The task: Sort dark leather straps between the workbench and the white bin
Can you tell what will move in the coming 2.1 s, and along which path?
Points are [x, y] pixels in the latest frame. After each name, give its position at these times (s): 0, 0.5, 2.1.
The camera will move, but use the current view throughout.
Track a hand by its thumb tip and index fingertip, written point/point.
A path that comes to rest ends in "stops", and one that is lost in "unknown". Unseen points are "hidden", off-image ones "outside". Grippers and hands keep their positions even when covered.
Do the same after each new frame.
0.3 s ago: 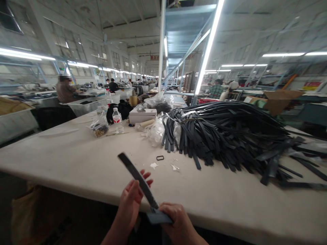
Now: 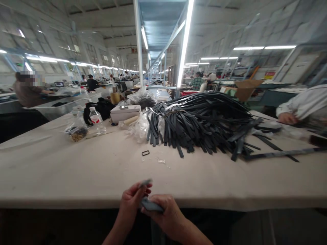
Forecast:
bunch of dark leather straps: [149, 202] [191, 200] [278, 229]
left hand: [148, 186]/[149, 183] [188, 196]/[190, 196] [225, 223]/[226, 221]
right hand: [146, 212]/[151, 221] [191, 180]/[182, 180] outside/[311, 205]

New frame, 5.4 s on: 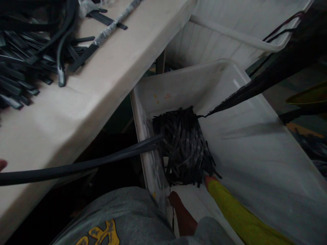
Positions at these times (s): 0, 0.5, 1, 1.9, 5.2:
bunch of dark leather straps: hidden hidden hidden [106, 183] outside
white power bank with cable: hidden hidden [169, 175] [151, 169] [59, 96]

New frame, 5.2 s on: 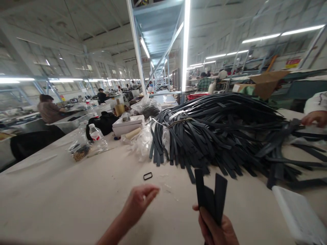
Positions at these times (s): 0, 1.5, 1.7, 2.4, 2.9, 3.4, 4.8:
bunch of dark leather straps: [211, 208] [171, 213] [170, 220] [170, 202] [174, 213] outside outside
clear plastic film strip: hidden [140, 205] [137, 209] [151, 214] [112, 178] outside hidden
left hand: [155, 191]/[157, 193] [119, 208]/[121, 209] [124, 199]/[127, 192] outside/[158, 232] [40, 183]/[45, 182] outside outside
right hand: [199, 208]/[192, 210] [153, 187]/[152, 194] [152, 192]/[151, 198] [152, 165]/[152, 168] [162, 177]/[159, 180] outside outside

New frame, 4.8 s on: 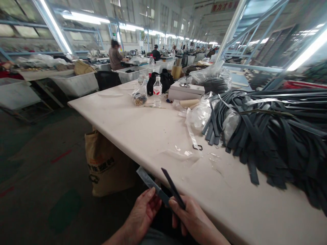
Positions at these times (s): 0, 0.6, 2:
left hand: [155, 189]/[155, 189] [159, 197]/[159, 197] [167, 201]/[168, 204]
right hand: [169, 198]/[170, 214] [171, 205]/[175, 218] [172, 202]/[174, 218]

